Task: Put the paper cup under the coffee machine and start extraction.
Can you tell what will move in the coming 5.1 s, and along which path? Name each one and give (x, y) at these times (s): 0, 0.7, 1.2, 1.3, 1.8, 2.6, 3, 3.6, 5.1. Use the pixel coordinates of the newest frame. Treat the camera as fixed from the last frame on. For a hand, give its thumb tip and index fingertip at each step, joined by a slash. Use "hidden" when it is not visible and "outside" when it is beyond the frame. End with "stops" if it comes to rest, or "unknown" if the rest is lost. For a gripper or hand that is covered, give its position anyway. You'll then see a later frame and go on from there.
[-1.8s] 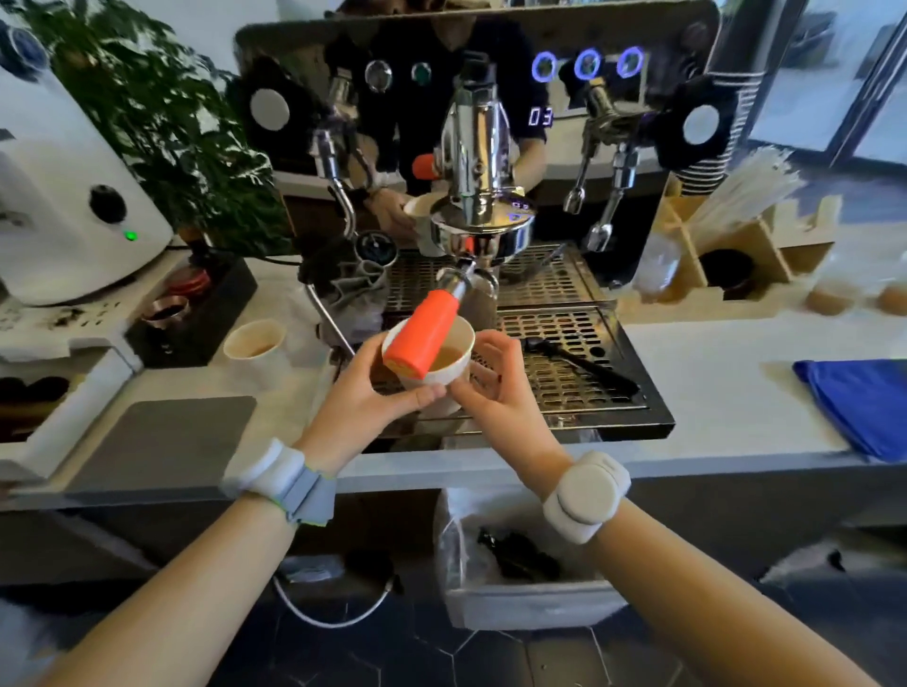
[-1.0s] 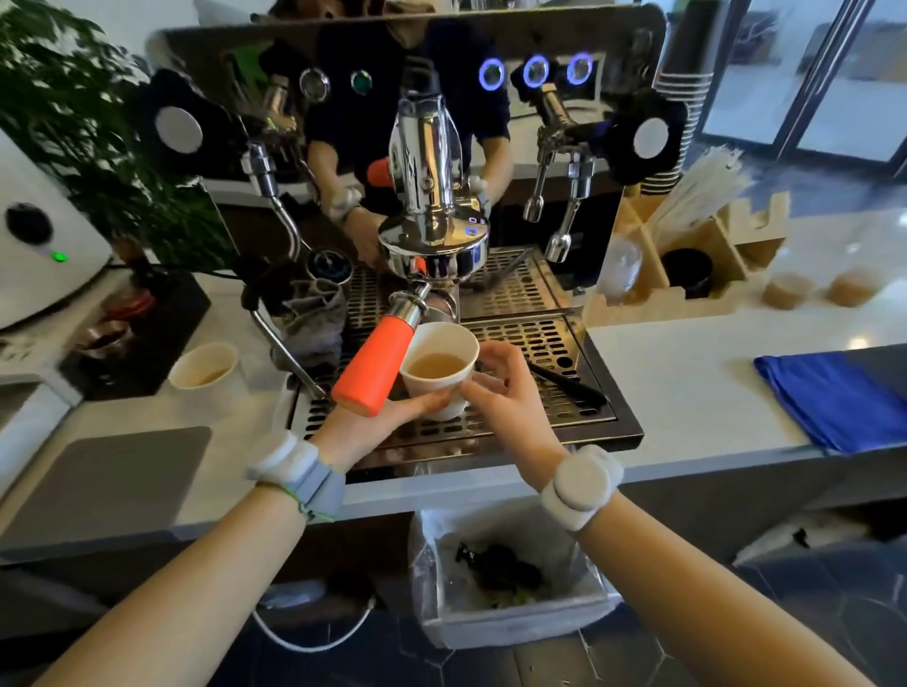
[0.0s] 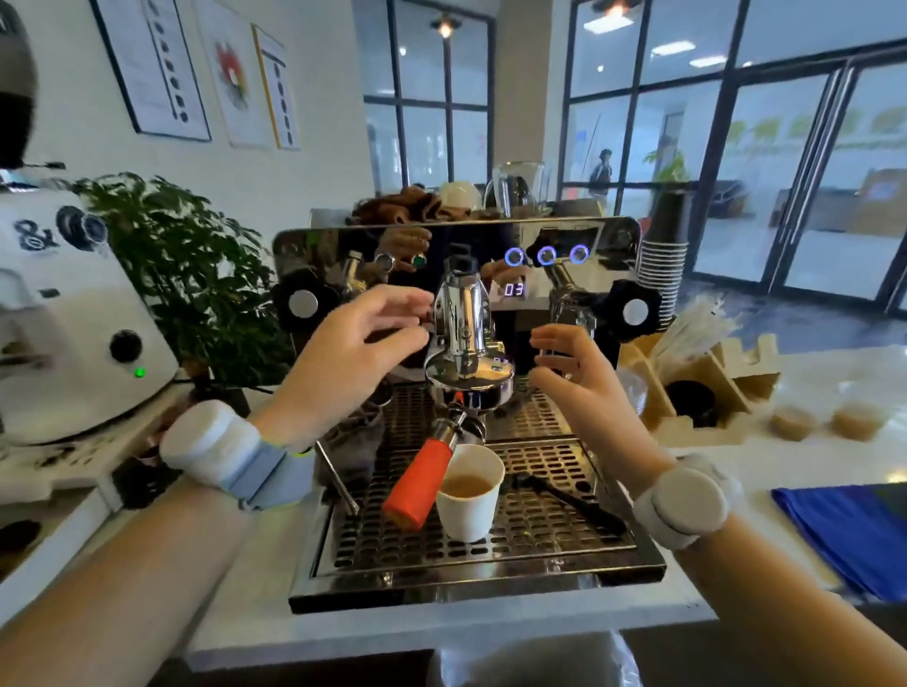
left hand: (428, 328)/(440, 298) (400, 244)/(416, 235) (401, 243)/(415, 246) (402, 244)/(415, 248) (417, 232)/(414, 264) (413, 234)/(413, 268) stops
right hand: (525, 367)/(532, 330) (583, 229)/(591, 199) (571, 262)/(584, 221) (572, 260)/(586, 219) (574, 253)/(590, 215) (584, 239)/(593, 212) stops

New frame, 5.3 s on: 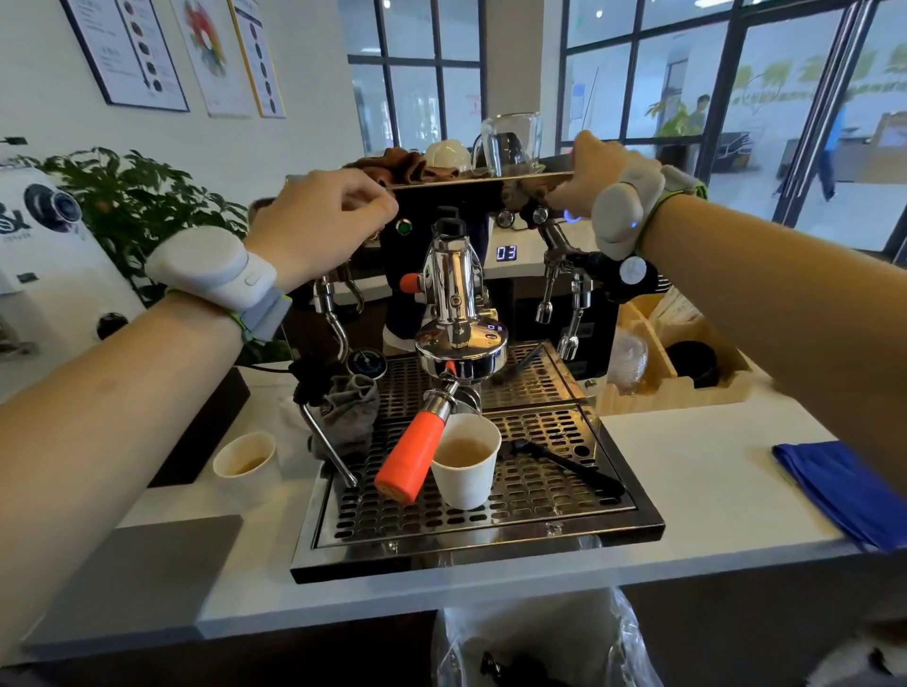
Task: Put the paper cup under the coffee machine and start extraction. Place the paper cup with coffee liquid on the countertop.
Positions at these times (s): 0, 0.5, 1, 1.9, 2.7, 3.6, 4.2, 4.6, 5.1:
white paper cup: (465, 460) (465, 460) (465, 460) (465, 460) (465, 456) (574, 493) outside outside outside
left hand: (398, 192)/(400, 201) (421, 215)/(425, 197) (416, 319)/(419, 281) (426, 465)/(410, 405) (468, 493)/(465, 432) (585, 546)/(559, 461) outside/(894, 458) outside outside
right hand: (562, 186)/(577, 161) (481, 168)/(490, 125) (480, 232)/(480, 178) (498, 469)/(511, 394) (464, 492)/(475, 430) (575, 537)/(587, 463) outside outside outside

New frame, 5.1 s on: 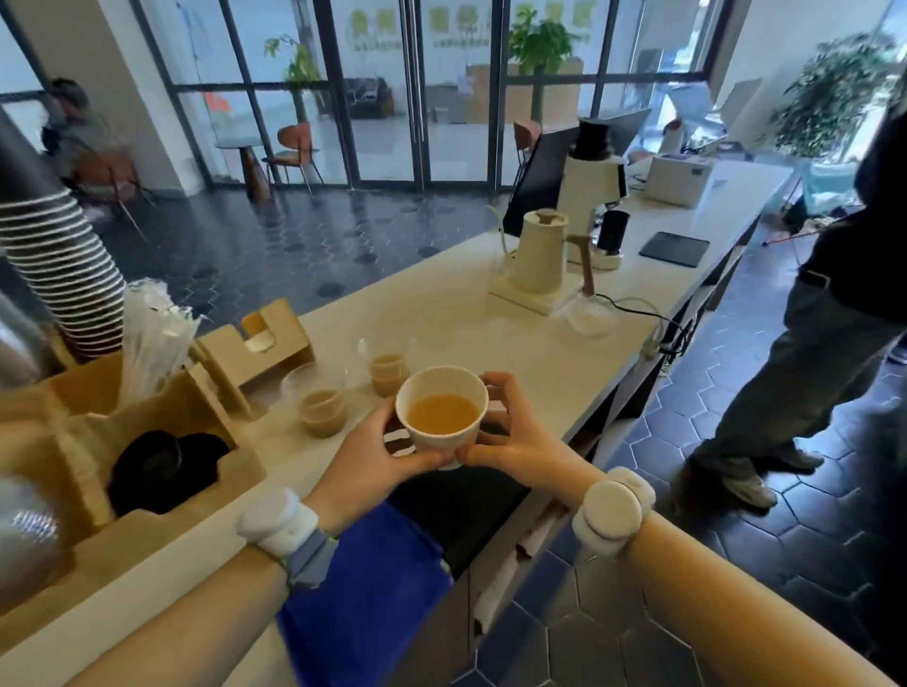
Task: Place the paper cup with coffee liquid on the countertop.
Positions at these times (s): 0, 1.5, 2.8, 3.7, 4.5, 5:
white paper cup: (442, 414) (455, 320) (498, 312) hidden hidden hidden
left hand: (453, 452)/(427, 387) (466, 348)/(431, 333) (405, 415)/(348, 389) unknown
right hand: (455, 453)/(470, 385) (464, 348)/(451, 316) (378, 394)/(355, 341) unknown

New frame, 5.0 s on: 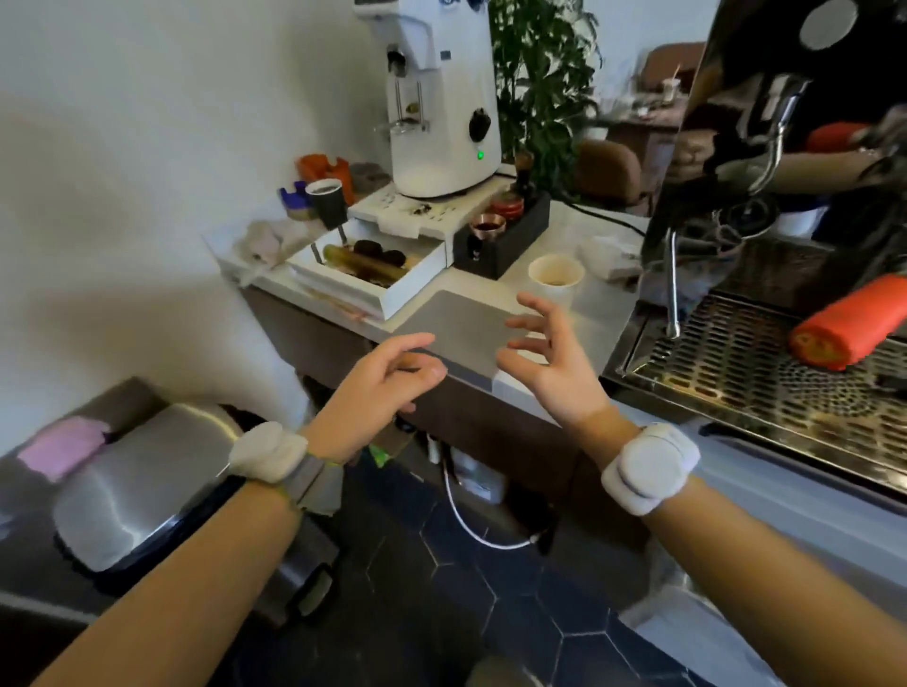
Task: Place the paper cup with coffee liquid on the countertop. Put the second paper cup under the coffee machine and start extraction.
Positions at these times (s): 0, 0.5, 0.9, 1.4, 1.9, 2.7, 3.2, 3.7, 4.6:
white paper cup: (556, 282) (556, 282) (556, 282) (555, 282) (548, 250) (656, 267) (769, 320) (858, 365) (880, 367)
left hand: (436, 366)/(436, 335) (477, 265)/(481, 243) (530, 270)/(532, 233) (540, 300)/(546, 256) (533, 268)/(548, 236) (629, 291)/(662, 234) (761, 355)/(777, 291) (836, 392)/(829, 326) (879, 398)/(882, 333)
right hand: (492, 353)/(516, 296) (527, 268)/(567, 219) (550, 286)/(617, 245) (543, 300)/(576, 278) (536, 270)/(575, 243) (642, 296)/(715, 261) (755, 362)/(815, 316) (823, 391)/(889, 340) (855, 399)/outside

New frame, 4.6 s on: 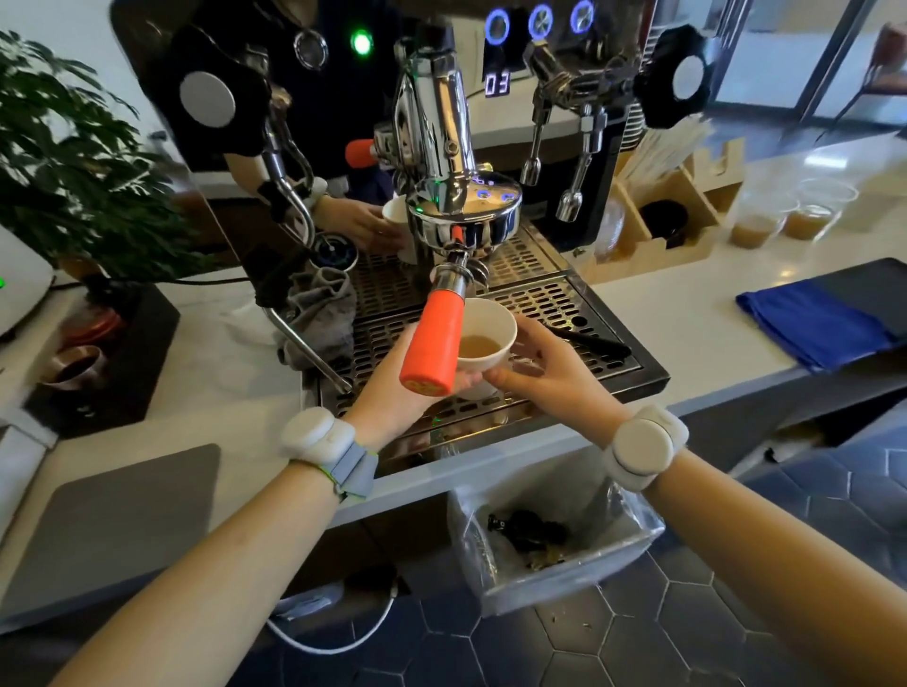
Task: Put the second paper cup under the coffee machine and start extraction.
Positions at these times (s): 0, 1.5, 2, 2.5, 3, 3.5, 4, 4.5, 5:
left hand: (490, 373)/(466, 317) outside outside outside outside/(367, 18) outside/(368, 16) outside/(370, 18) outside/(370, 21) outside/(364, 27)
right hand: (482, 373)/(494, 316) (590, 4)/outside (579, 22)/outside (586, 9)/outside outside outside outside outside outside

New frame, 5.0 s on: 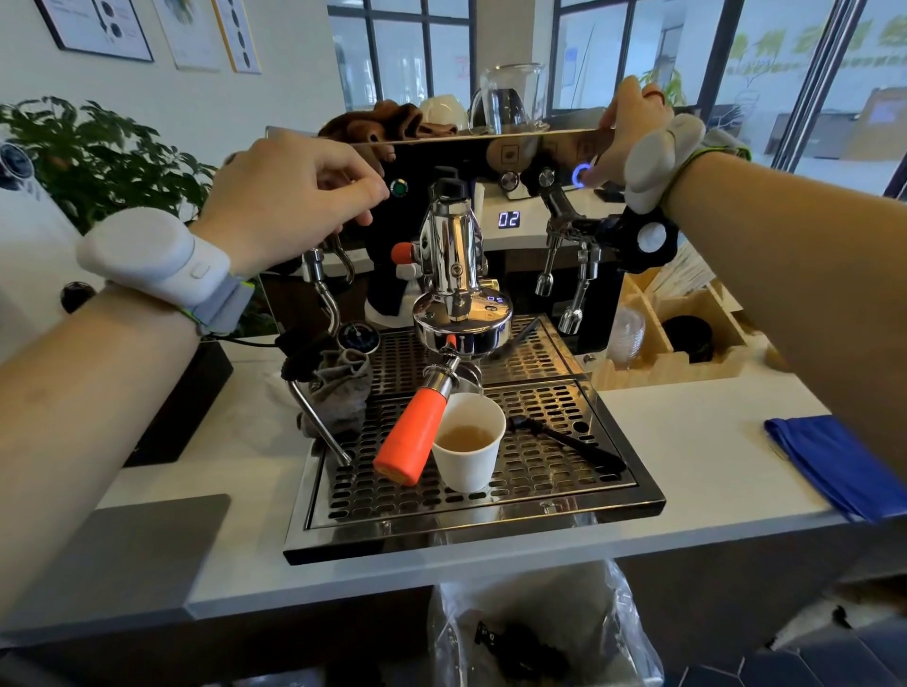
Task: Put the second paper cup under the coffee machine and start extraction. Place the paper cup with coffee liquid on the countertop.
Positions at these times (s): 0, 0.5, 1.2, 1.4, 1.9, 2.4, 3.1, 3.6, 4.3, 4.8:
white paper cup: (468, 442) (468, 442) (468, 442) (468, 442) (468, 442) (468, 442) (467, 437) (466, 446) (582, 499) (855, 468)
left hand: (384, 174)/(388, 191) (385, 171)/(388, 191) (374, 146)/(389, 139) (397, 181)/(413, 167) (398, 329)/(417, 311) (394, 416)/(407, 398) (463, 477)/(472, 415) (461, 488)/(462, 418) (571, 557)/(567, 473) (848, 517)/(809, 435)
right hand: (597, 151)/(618, 102) (602, 134)/(623, 96) (537, 93)/(560, 59) (514, 95)/(534, 60) (511, 302)/(529, 267) (498, 439)/(510, 371) (463, 477)/(477, 412) (461, 487)/(481, 416) (578, 545)/(609, 466) (827, 511)/(848, 434)

